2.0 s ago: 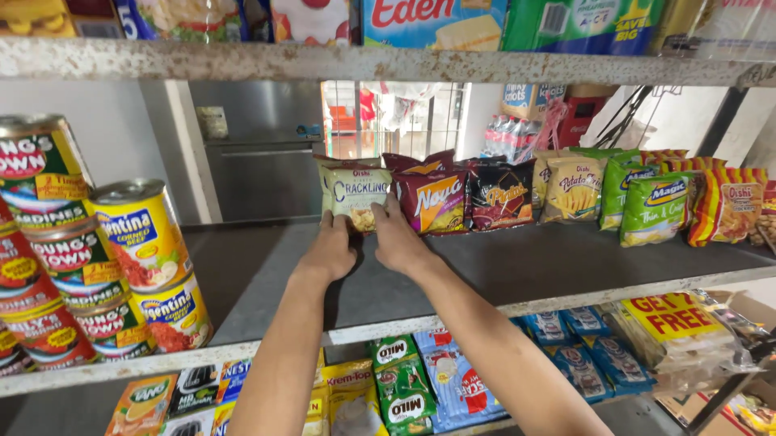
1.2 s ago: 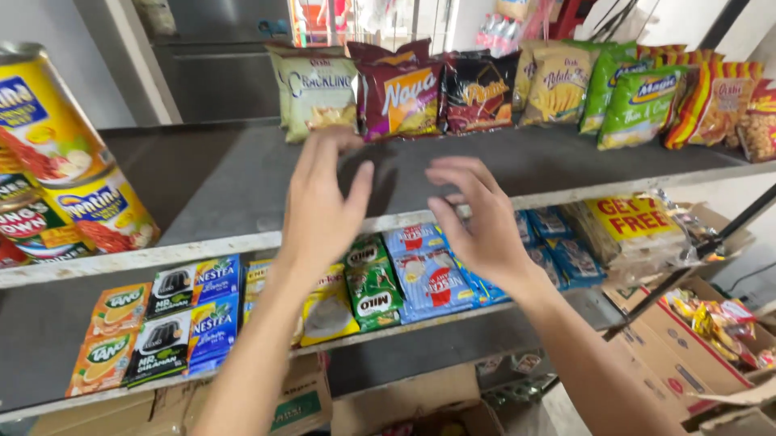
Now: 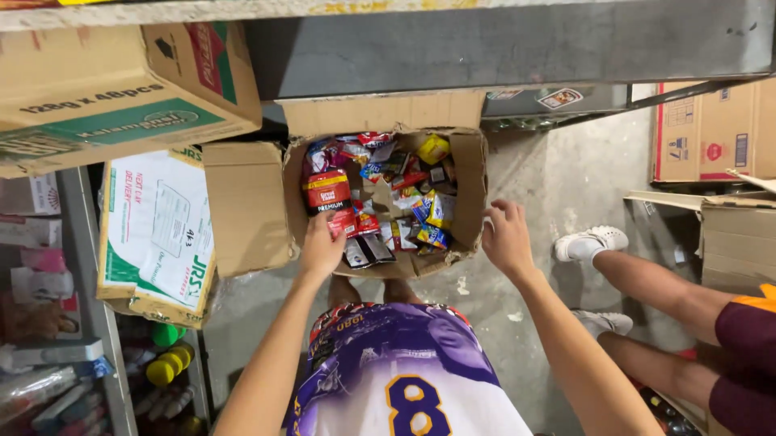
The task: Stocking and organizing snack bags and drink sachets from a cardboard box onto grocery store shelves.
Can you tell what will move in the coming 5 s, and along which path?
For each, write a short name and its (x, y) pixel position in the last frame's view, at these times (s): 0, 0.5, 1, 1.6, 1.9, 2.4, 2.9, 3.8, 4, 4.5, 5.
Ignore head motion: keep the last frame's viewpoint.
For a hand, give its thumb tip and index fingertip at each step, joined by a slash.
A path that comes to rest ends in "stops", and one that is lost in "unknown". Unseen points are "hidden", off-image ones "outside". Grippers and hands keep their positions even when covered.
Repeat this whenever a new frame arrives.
red Great Taste Premium coffee pouch: (330, 200) (330, 200) (330, 200) (330, 200) (330, 200) (330, 200) (330, 200) (403, 196) (400, 201) (412, 199) (412, 199)
left hand: (342, 231)/(330, 211) (340, 247)/(324, 232) (319, 256)/(307, 241) (324, 251)/(314, 233) (358, 249)/(340, 223) (385, 222)/(360, 212) (353, 233)/(334, 228) (383, 222)/(366, 212) (364, 230)/(348, 225) (343, 229)/(332, 229) (342, 219)/(342, 212)
right hand: (489, 228)/(484, 215) (489, 227)/(486, 214) (503, 267)/(504, 251) (500, 284)/(504, 266) (465, 249)/(473, 232) (421, 222)/(417, 211) (397, 208)/(395, 205) (392, 181)/(391, 179) (388, 184)/(382, 177) (368, 213)/(354, 211) (357, 199)/(360, 196)

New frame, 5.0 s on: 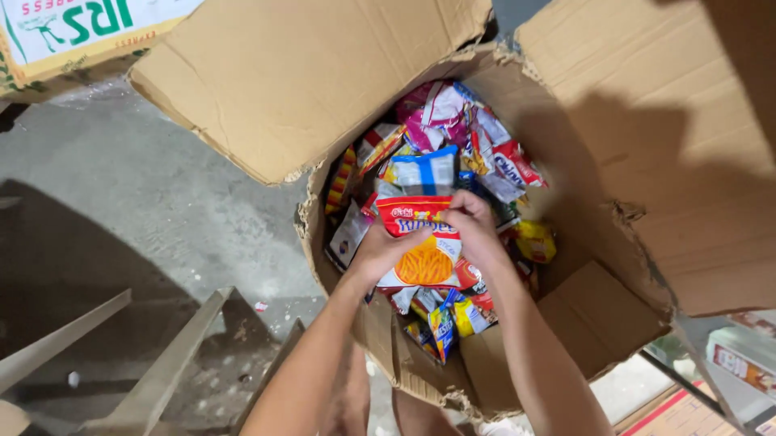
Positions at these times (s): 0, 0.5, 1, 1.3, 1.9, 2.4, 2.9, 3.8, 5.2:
red and white Oishi Rinbee bag: (418, 241) (368, 193) (364, 212) (431, 290) outside hidden hidden hidden hidden
red and white Oishi Rinbee bag: hidden (404, 238) (491, 258) (553, 301) outside hidden hidden hidden hidden
left hand: (421, 225)/(419, 211) (374, 209)/(346, 186) (345, 204)/(318, 178) (421, 236)/(372, 200) (636, 407)/(638, 362) unknown
right hand: (444, 213)/(453, 214) (416, 257)/(414, 238) (545, 243)/(533, 226) (652, 253)/(618, 255) unknown

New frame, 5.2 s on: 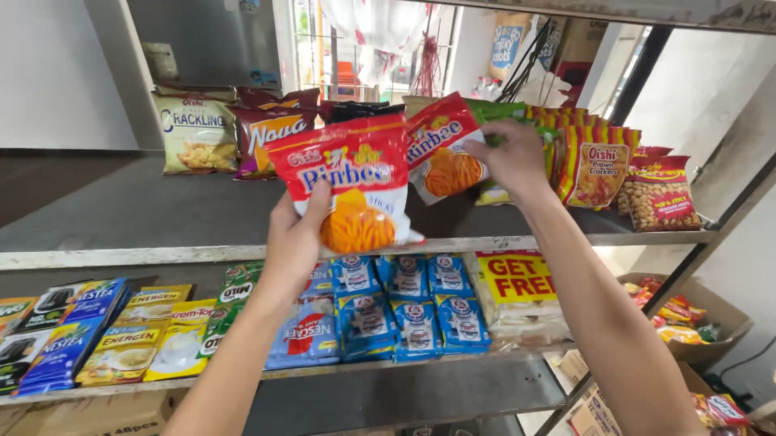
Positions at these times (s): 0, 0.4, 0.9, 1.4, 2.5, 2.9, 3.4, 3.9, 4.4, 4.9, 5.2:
red and white Oishi Rinbee bag: (347, 185) (402, 146) (418, 132) (401, 131) (416, 141) (448, 162) (450, 156) (452, 159) (459, 159) (458, 181) (458, 181)
red and white Oishi Rinbee bag: (441, 149) (461, 136) (460, 175) (456, 151) (464, 114) (464, 114) (464, 114) (464, 114) (464, 114) hidden hidden
left hand: (322, 183)/(331, 178) (388, 127)/(392, 134) (409, 116)/(412, 128) (390, 119)/(405, 124) (404, 118)/(390, 123) (416, 127)/(419, 151) (465, 183)/(424, 124) (455, 204)/(430, 127) (456, 196)/(439, 121) (402, 267)/(387, 236) (278, 433)/(260, 416)
right hand: (468, 144)/(481, 130) (474, 137)/(473, 134) (485, 144)/(477, 103) (475, 138)/(483, 105) (487, 151)/(482, 140) (484, 147)/(496, 121) (480, 130)/(490, 120) (470, 181)/(472, 157) (463, 206)/(475, 184) (422, 316)/(456, 299) (329, 435)/(342, 416)

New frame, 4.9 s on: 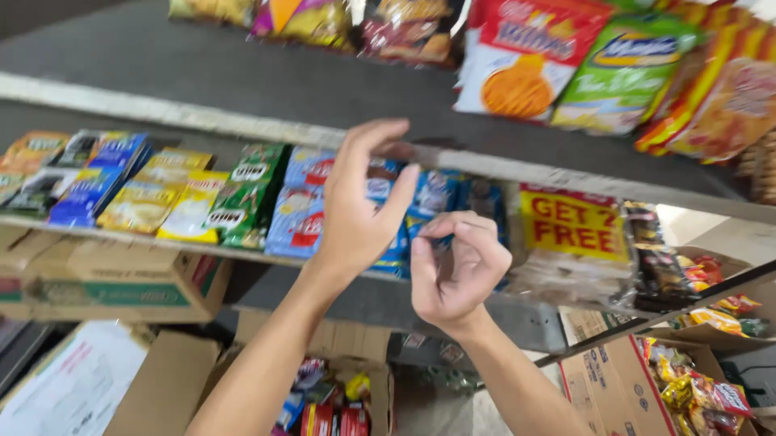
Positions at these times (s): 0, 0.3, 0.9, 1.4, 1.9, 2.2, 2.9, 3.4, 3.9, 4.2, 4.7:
blue and white snack bag: (290, 409) (290, 409) (290, 409) (290, 409) (290, 409) (290, 409) (263, 395) (246, 407) stops
pink Magic Thin & Crispy bag: hidden hidden outside outside outside (273, 434) outside outside outside outside outside
pink Magic Thin & Crispy bag: hidden hidden hidden (246, 390) (246, 390) (246, 390) (246, 390) (248, 392) (247, 392) (234, 395) outside
left hand: (408, 175)/(394, 128) (250, 314)/(235, 295) (213, 433)/(212, 421) outside outside outside outside outside outside outside outside
right hand: (419, 239)/(462, 229) (301, 329)/(313, 317) (274, 411)/(270, 398) outside/(285, 435) outside outside (254, 419)/(251, 415) (260, 404)/(253, 398) (264, 418)/(256, 407) (252, 415)/(250, 403) (245, 411)/(238, 406)

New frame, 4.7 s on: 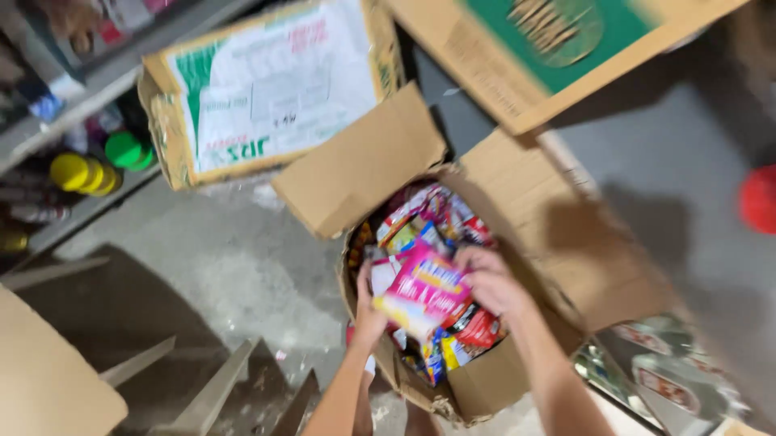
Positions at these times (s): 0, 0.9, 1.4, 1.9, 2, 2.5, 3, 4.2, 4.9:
pink Magic Thin & Crispy bag: (388, 274) (522, 242) outside hidden hidden hidden hidden hidden hidden
pink Magic Thin & Crispy bag: (423, 291) (545, 335) outside hidden hidden hidden hidden hidden hidden
left hand: (394, 294)/(367, 268) (535, 349)/(526, 289) outside unknown
right hand: (466, 282)/(462, 269) (622, 363)/(606, 316) unknown

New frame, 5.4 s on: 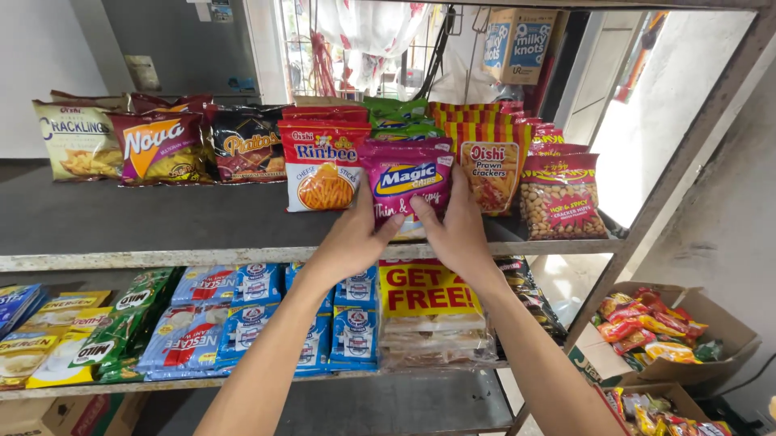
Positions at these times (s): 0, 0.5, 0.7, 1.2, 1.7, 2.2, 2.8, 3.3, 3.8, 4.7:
pink Magic Thin & Crispy bag: (409, 187) (408, 191) (397, 198) hidden hidden hidden hidden hidden hidden hidden
left hand: (402, 214)/(358, 167) (398, 221)/(347, 171) (356, 250)/(313, 204) outside/(169, 418) outside outside outside outside outside outside
right hand: (417, 200)/(457, 161) (424, 200)/(468, 159) (404, 239)/(434, 200) outside/(201, 435) outside outside outside outside outside outside

